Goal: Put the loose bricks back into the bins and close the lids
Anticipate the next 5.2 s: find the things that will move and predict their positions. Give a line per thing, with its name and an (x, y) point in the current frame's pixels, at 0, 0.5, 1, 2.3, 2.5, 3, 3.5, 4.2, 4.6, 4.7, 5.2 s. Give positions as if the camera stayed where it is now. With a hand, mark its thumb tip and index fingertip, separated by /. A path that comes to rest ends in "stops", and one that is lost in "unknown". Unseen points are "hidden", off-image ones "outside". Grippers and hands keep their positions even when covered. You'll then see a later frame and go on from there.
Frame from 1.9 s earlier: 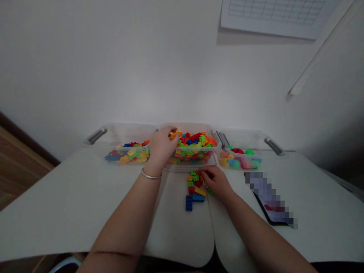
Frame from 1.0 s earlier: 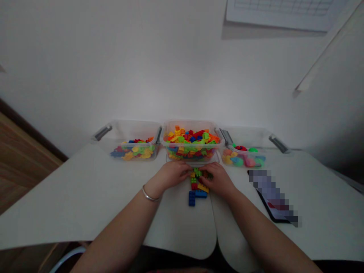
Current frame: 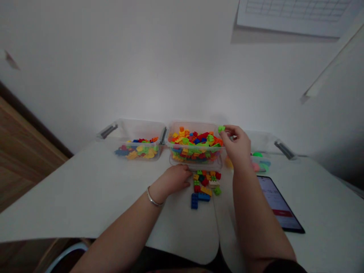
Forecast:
small lime green brick: (221, 129) (210, 140) (210, 140) (210, 140) (210, 140) (210, 140) (210, 140) hidden hidden hidden hidden
small yellow brick: (196, 177) (196, 177) (196, 177) hidden hidden hidden (202, 158) hidden hidden hidden hidden
left hand: (187, 183)/(191, 178) (184, 175)/(187, 171) (184, 175)/(188, 170) (180, 167)/(183, 168) (180, 168)/(183, 168) (180, 168)/(182, 169) (179, 168)/(182, 169) (182, 169)/(184, 169) stops
right hand: (222, 132)/(222, 128) (214, 139)/(213, 136) (208, 166)/(201, 163) (197, 168)/(196, 171) (198, 174)/(194, 175) (197, 174)/(194, 177) (205, 158)/(200, 155) (210, 139)/(212, 131) (210, 143)/(207, 137) (201, 157)/(197, 153) (195, 183)/(192, 181)

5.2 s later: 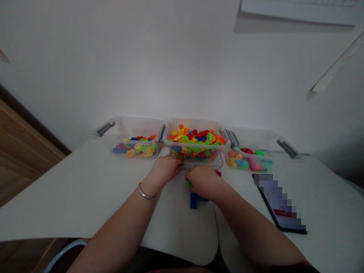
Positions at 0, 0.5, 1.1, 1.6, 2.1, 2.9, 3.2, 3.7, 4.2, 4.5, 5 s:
lime green square brick: (189, 184) (188, 181) (223, 130) (209, 138) (210, 138) (210, 138) (210, 138) (210, 138) hidden hidden hidden
dark blue long brick: (193, 200) (193, 200) (193, 200) (193, 200) (193, 200) (192, 200) (188, 192) (188, 188) (212, 136) (215, 131) (197, 141)
right hand: (192, 183)/(189, 181) (192, 179)/(190, 178) (220, 135)/(220, 129) (211, 139)/(212, 139) (215, 139)/(213, 134) (193, 194)/(189, 195) (191, 189)/(189, 188) (194, 186)/(189, 184) (212, 142)/(210, 136) (212, 138)/(214, 132) (210, 139)/(210, 135)

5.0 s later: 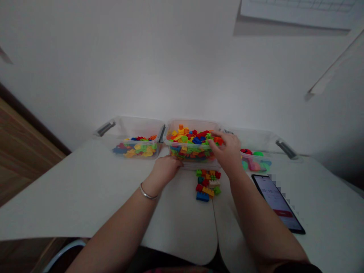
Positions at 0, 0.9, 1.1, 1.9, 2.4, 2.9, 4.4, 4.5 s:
small lime green brick: (198, 173) (198, 173) (197, 175) (190, 178) (213, 146) (209, 138) stops
right hand: (211, 139)/(211, 135) (202, 171)/(201, 171) (197, 173)/(197, 171) (191, 182)/(190, 178) (210, 151)/(215, 148) (216, 139)/(212, 134) (204, 177)/(199, 177) (203, 176)/(199, 177)

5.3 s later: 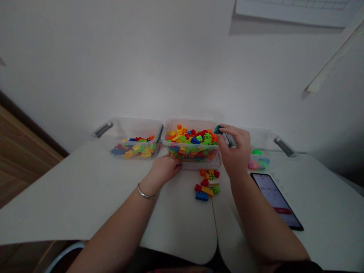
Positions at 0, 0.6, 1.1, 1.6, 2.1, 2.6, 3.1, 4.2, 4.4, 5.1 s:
small teal brick: (218, 130) (209, 138) (209, 138) (209, 138) (209, 138) (209, 138) (209, 138) hidden hidden hidden
small orange brick: (202, 173) (202, 173) (202, 173) (203, 173) (198, 174) (194, 173) (216, 134) hidden hidden hidden
right hand: (219, 136)/(216, 131) (212, 139)/(212, 129) (211, 166)/(208, 162) (208, 171)/(206, 172) (203, 172)/(199, 174) (195, 173)/(193, 174) (215, 139)/(215, 131) (202, 151)/(203, 137) (204, 150)/(203, 139) (203, 183)/(196, 184)

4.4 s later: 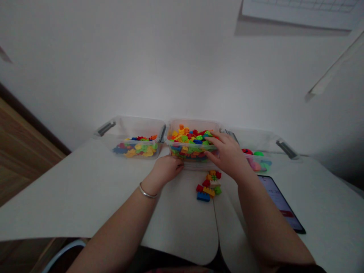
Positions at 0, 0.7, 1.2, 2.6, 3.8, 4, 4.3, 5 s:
small red brick: (200, 188) (200, 188) (196, 182) (205, 140) stops
light blue long brick: (203, 196) (203, 196) (203, 196) (203, 196) (200, 188) (200, 186) (198, 185) (208, 133)
right hand: (206, 151)/(205, 139) (205, 183)/(197, 184) (202, 181)/(198, 183) (212, 140)/(214, 129) (203, 190)/(198, 186) (202, 187)/(198, 185) (199, 186)/(196, 184) (211, 134)/(211, 128)

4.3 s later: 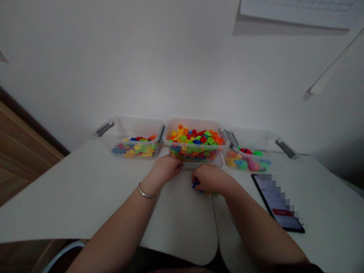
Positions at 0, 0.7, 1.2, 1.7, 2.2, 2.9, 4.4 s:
light blue long brick: (197, 185) (206, 134) (193, 135) stops
long yellow brick: (206, 190) (206, 190) (206, 190) (206, 190) (206, 188) (196, 186) (197, 130)
right hand: (198, 186)/(194, 184) (208, 134)/(209, 128) (201, 134)/(202, 133) (210, 154)/(205, 151) (211, 185)/(210, 181) (201, 186)/(198, 183) (214, 140)/(210, 134)

